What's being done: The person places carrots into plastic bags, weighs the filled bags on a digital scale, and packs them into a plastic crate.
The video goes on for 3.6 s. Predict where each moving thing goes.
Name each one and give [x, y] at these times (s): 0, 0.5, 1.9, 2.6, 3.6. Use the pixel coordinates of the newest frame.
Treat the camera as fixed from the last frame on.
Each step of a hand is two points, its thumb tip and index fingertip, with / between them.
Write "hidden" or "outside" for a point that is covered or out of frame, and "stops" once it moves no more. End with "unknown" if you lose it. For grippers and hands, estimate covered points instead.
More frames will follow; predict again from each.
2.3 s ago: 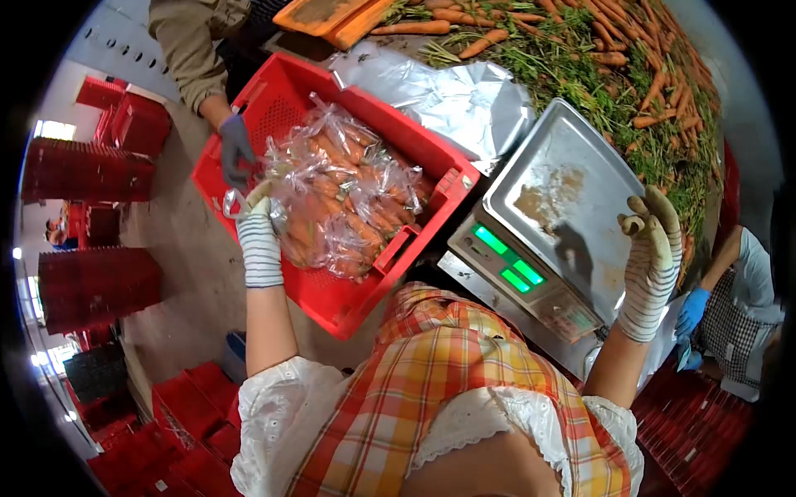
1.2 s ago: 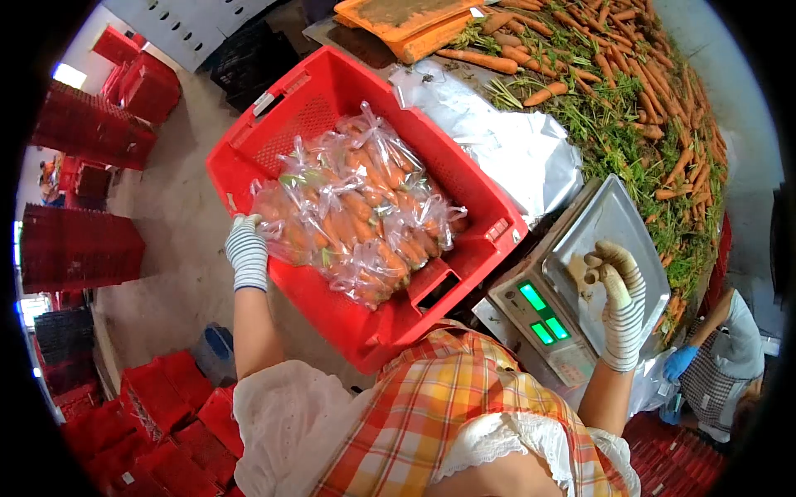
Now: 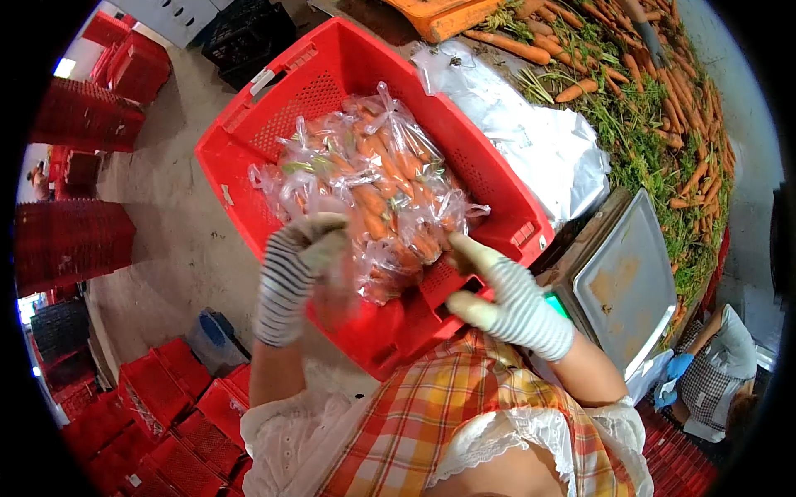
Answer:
clear plastic bag of carrots: [333, 267] [516, 225] [414, 223] hidden hidden
clear plastic bag of carrots: [308, 184] [305, 184] [312, 212] hidden hidden
left hand: [338, 237]/[342, 225] [326, 219]/[322, 198] [291, 170]/[277, 153] [358, 169]/[353, 158] [436, 308]/[435, 279]
right hand: [456, 303]/[460, 243] [565, 218]/[554, 214] [440, 223]/[432, 215] [471, 298]/[457, 282] [514, 412]/[513, 398]

